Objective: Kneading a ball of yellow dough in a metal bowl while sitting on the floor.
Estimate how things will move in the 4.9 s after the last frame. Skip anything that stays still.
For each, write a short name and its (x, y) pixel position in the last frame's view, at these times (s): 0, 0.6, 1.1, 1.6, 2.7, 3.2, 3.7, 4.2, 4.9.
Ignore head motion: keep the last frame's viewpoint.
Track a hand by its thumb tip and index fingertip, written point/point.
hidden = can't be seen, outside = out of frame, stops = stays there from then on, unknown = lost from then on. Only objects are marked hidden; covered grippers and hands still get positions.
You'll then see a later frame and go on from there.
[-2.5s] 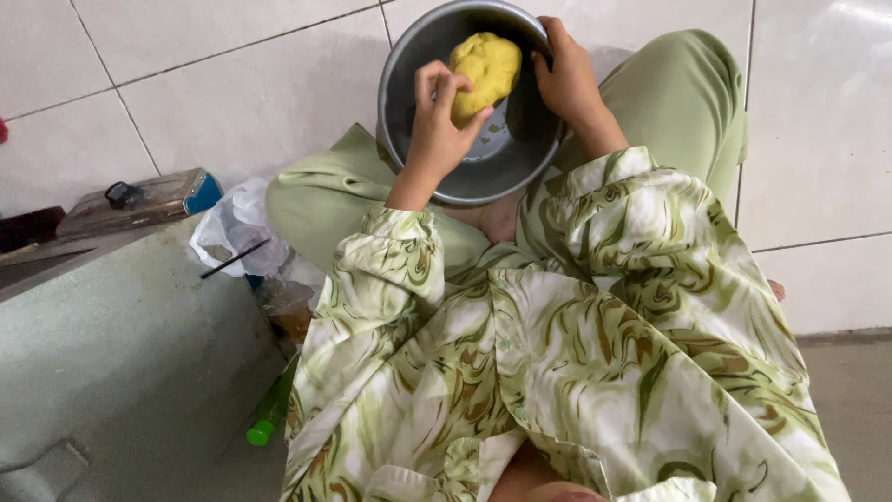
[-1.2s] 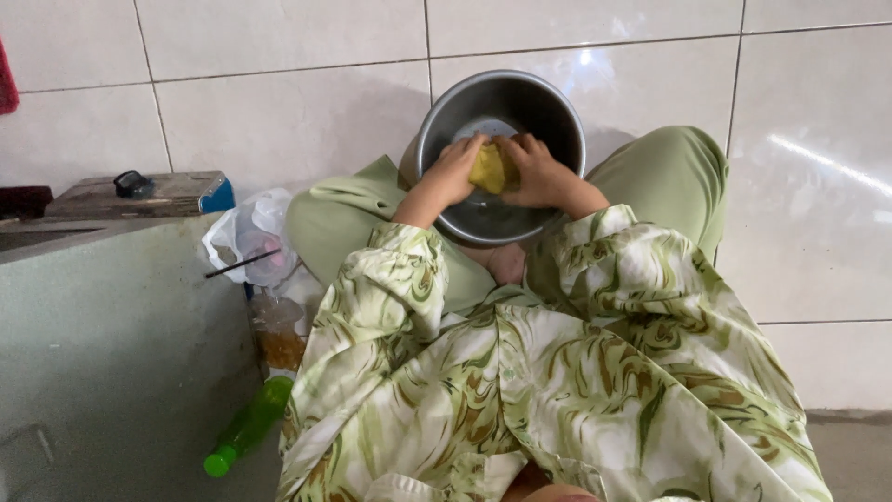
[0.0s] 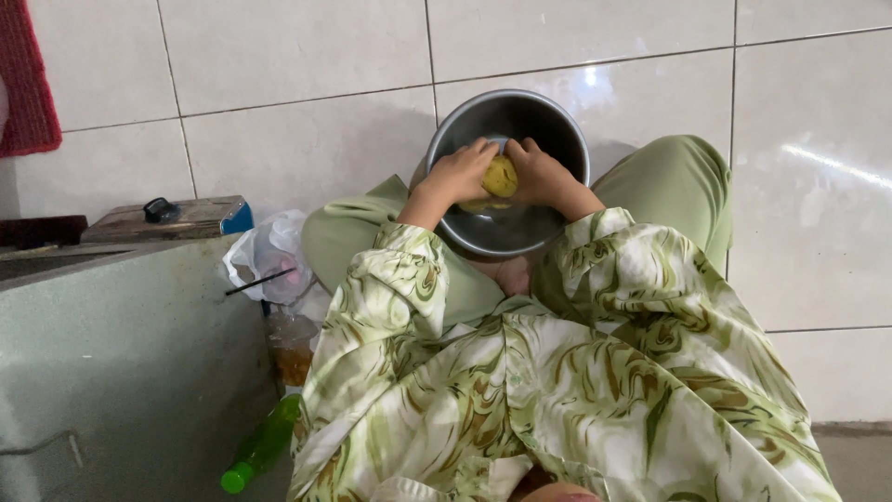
yellow dough ball: (499, 174) (499, 198) (499, 182) (502, 187) (503, 182) (502, 170) (505, 186) stops
left hand: (484, 194)/(496, 152) (489, 229)/(491, 169) (487, 204)/(496, 159) (492, 225)/(487, 170) (481, 192)/(492, 155) (477, 178)/(489, 147) (490, 211)/(493, 150) (493, 195)/(500, 157) (474, 203)/(490, 157)
right hand: (500, 200)/(510, 152) (510, 229)/(503, 159) (508, 208)/(507, 165) (504, 220)/(516, 176) (512, 199)/(507, 147) (512, 186)/(510, 150) (509, 211)/(505, 148) (510, 197)/(512, 161) (507, 210)/(508, 161)

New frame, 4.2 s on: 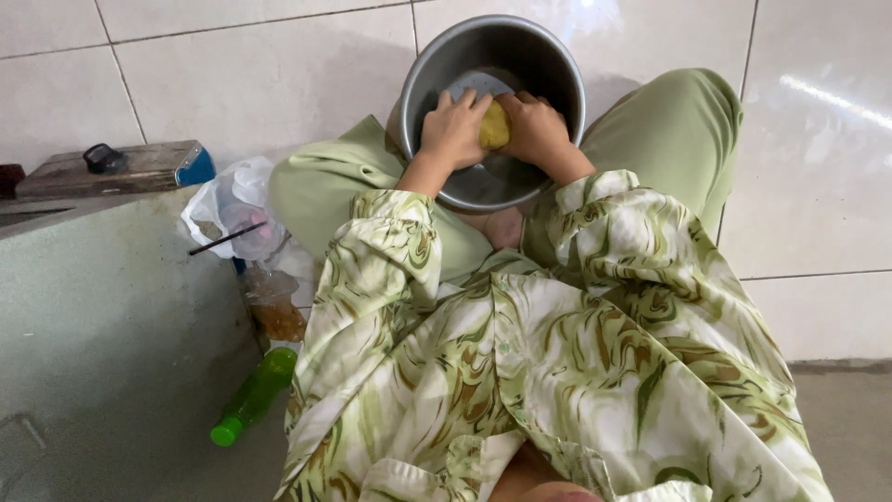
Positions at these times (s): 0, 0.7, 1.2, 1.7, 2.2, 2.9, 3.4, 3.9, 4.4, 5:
yellow dough ball: (493, 125) (487, 129) (491, 121) (488, 126) (493, 117) (513, 123) (496, 124) (487, 126) (490, 138) (503, 129)
left hand: (480, 142)/(488, 97) (459, 150)/(477, 97) (474, 145)/(480, 95) (471, 150)/(475, 95) (453, 123)/(458, 99) (420, 95)/(424, 54) (418, 96)/(420, 56) (416, 97)/(415, 55) (418, 98)/(418, 63) (417, 98)/(415, 62)
right hand: (499, 144)/(502, 102) (495, 158)/(497, 101) (503, 146)/(506, 99) (504, 147)/(495, 90) (481, 140)/(464, 74) (512, 153)/(498, 90) (440, 132)/(447, 112) (484, 117)/(494, 97) (482, 171)/(491, 117) (482, 137)/(483, 91)

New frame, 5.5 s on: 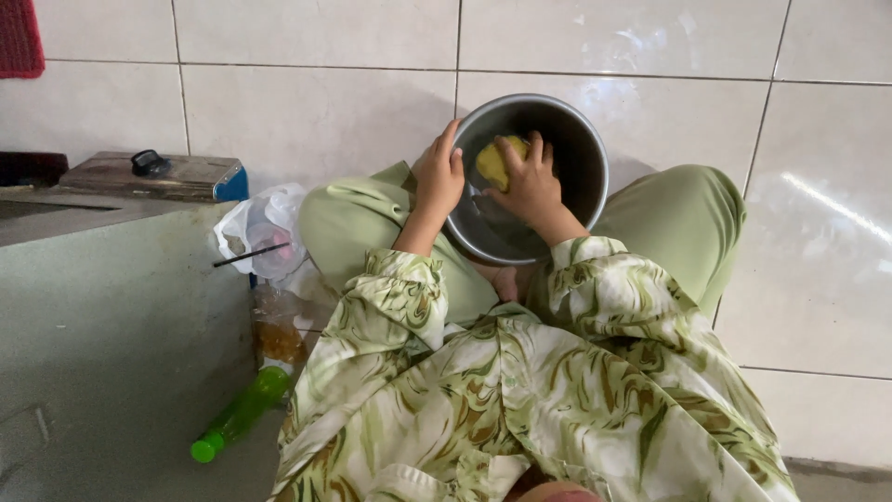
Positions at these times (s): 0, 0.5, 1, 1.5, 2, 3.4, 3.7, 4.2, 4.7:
yellow dough ball: (505, 162) (505, 159) (535, 196) (498, 161) (522, 186) (518, 166) (520, 181) (514, 167) (520, 157)
right hand: (489, 195)/(503, 137) (499, 181)/(508, 131) (518, 227)/(529, 177) (486, 182)/(491, 143) (511, 212)/(520, 159) (513, 193)/(527, 133) (523, 213)/(528, 168) (512, 162)/(524, 146) (507, 198)/(506, 139)

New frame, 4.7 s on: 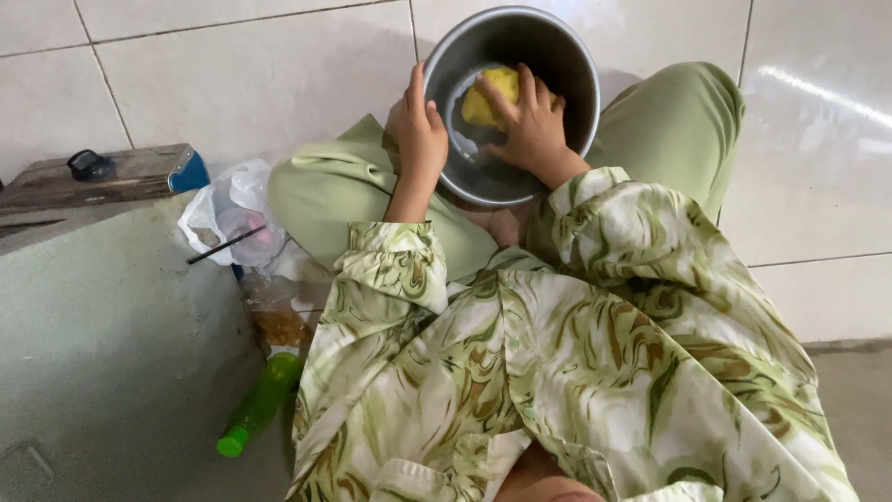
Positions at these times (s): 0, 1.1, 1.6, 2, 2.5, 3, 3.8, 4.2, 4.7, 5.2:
yellow dough ball: (499, 98) (482, 128) (510, 127) (486, 108) (488, 109) (483, 99) (487, 97) (486, 97) (502, 115) (501, 114)
right hand: (491, 146)/(481, 80) (467, 148)/(459, 102) (515, 160)/(495, 115) (464, 115)/(473, 89) (497, 144)/(504, 98) (480, 123)/(483, 67) (478, 105)/(479, 72) (484, 95)/(492, 72) (471, 122)/(484, 81) (489, 88)/(510, 70)

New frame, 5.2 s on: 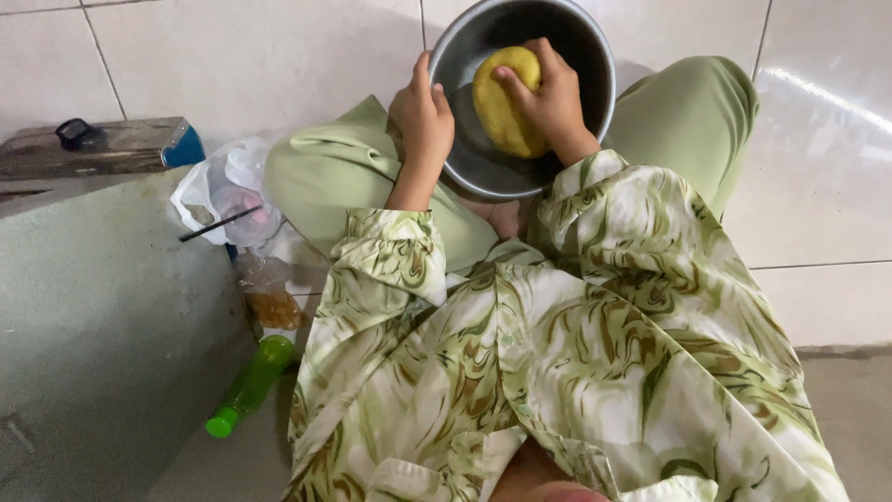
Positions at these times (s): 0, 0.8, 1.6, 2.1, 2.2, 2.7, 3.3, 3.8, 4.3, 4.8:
yellow dough ball: (510, 100) (504, 110) (498, 100) (529, 92) (527, 97) (486, 123) (528, 89) (524, 88) (511, 88) (513, 107)
left hand: (436, 92)/(427, 53) (440, 94)/(431, 57) (522, 125)/(531, 55) (532, 114)/(540, 69) (529, 118)/(546, 56) (510, 122)/(493, 101) (514, 117)/(508, 94) (525, 120)/(529, 52) (501, 128)/(527, 71) (550, 115)/(527, 70)
right hand: (499, 73)/(522, 55) (478, 80)/(506, 67) (599, 67)/(619, 27) (588, 77)/(607, 31) (587, 76)/(606, 29) (580, 72)/(598, 31) (583, 71)/(603, 33) stops

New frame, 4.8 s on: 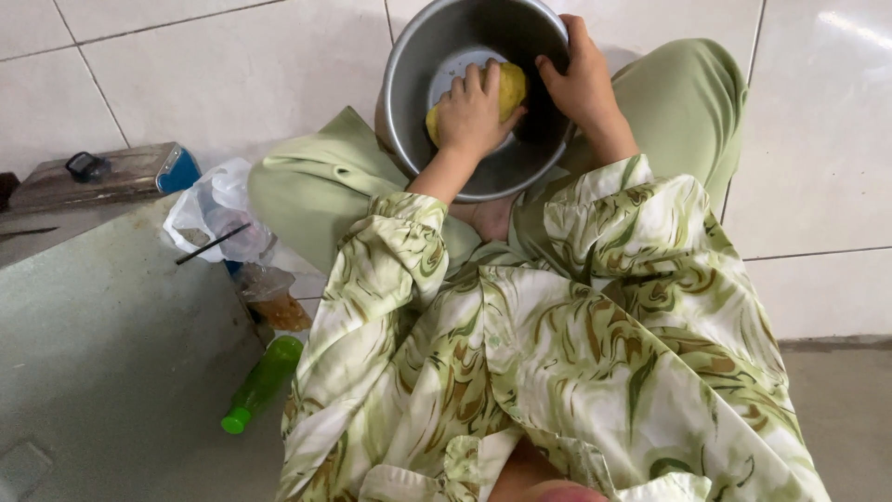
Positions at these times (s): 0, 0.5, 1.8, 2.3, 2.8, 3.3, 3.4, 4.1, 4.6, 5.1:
yellow dough ball: (479, 100) (493, 89) (468, 133) (473, 142) (481, 137) (473, 96) (475, 100) (495, 105) (488, 83) (472, 85)
metal bowl: (479, 96) (479, 97) (475, 111) (477, 117) (479, 116) (480, 105) (479, 103) (482, 102) (481, 95) (475, 89)
left hand: (519, 105)/(488, 61) (508, 96)/(482, 68) (528, 137)/(514, 88) (531, 143)/(517, 111) (527, 157)/(499, 100) (502, 109)/(478, 66) (498, 130)/(480, 73) (519, 125)/(507, 67) (511, 59)/(493, 16) (467, 87)/(437, 50)
right hand: (546, 63)/(560, 21) (546, 66)/(557, 26) (533, 68)/(543, 34) (539, 66)/(541, 41) (538, 65)/(539, 41) (545, 61)/(550, 33) (545, 60)/(546, 32) (547, 58)/(551, 27) (553, 57)/(557, 24) (506, 91)/(514, 31)

